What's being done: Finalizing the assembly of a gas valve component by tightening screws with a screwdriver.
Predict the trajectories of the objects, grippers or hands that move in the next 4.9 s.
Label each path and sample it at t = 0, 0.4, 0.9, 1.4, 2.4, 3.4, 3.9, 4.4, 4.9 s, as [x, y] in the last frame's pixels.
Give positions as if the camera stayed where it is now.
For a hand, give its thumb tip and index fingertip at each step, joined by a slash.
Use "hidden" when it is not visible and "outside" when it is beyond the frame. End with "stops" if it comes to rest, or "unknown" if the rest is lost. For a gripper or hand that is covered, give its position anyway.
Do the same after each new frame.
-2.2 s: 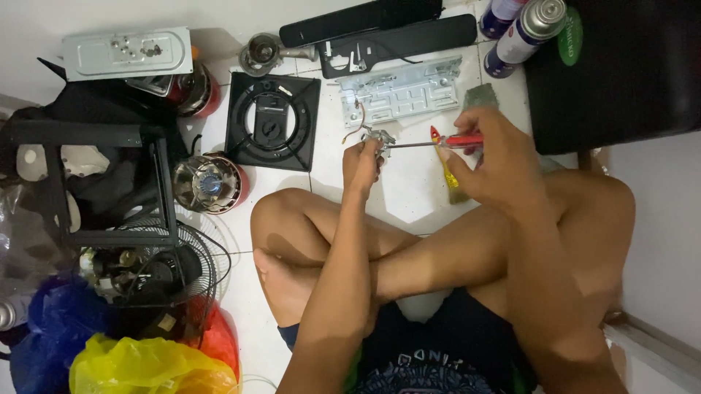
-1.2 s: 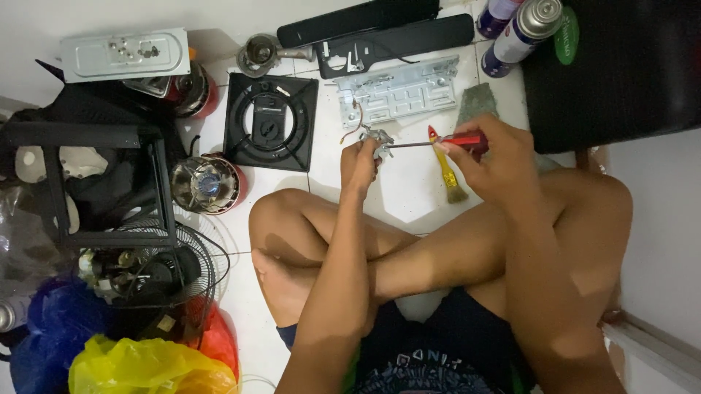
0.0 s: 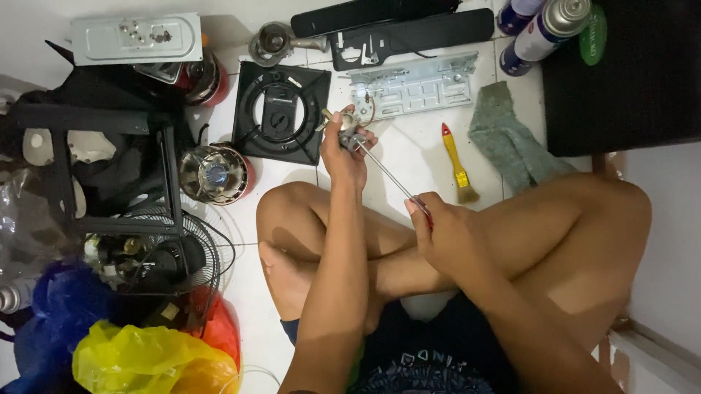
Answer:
right hand: [414, 212]/[418, 207] [410, 210]/[414, 209] [423, 198]/[413, 220] [411, 202]/[414, 195] [410, 205]/[407, 201] [415, 202]/[403, 208] [413, 203]/[400, 214] stops

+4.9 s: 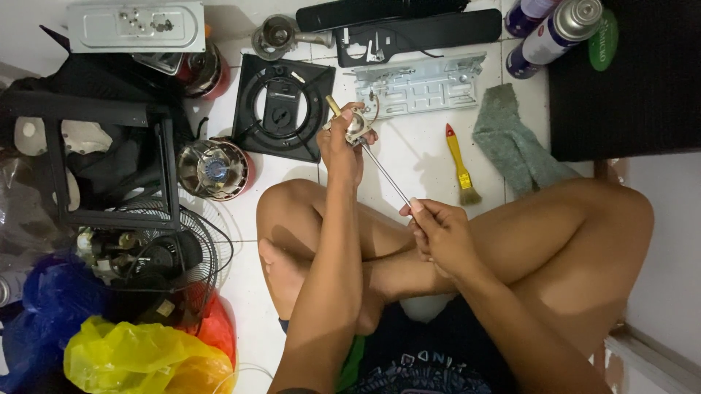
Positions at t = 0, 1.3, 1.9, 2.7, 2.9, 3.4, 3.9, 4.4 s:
metal gas valve assembly: [356, 127] [334, 125] [390, 126] [402, 130] stops
red-handled screwdriver: [400, 192] [416, 177] [413, 188] [414, 200] stops
left hand: [349, 113]/[362, 106] [316, 105]/[337, 103] [393, 143]/[396, 110] [402, 143]/[415, 125] [403, 142]/[416, 126] [387, 132]/[403, 138] [389, 130]/[401, 146] [400, 133]/[413, 125]
right hand: [415, 203]/[403, 215] [430, 188]/[421, 198] [416, 185]/[421, 176] [444, 165]/[436, 152] [438, 167]/[427, 156] [438, 166]/[435, 143] [436, 169]/[435, 143] [432, 166]/[425, 152]

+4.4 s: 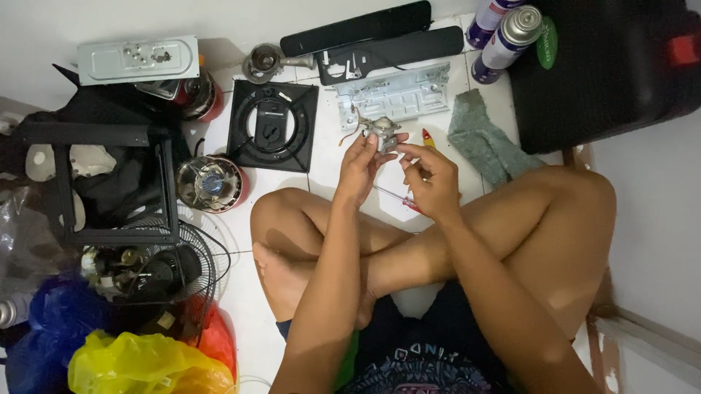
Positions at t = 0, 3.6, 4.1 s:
metal gas valve assembly: [381, 130] [308, 131] [305, 126]
left hand: [376, 133]/[388, 126] [305, 143]/[290, 114] [307, 130]/[287, 116]
right hand: [409, 162]/[401, 149] [445, 42]/[451, 58] [410, 116]/[403, 116]

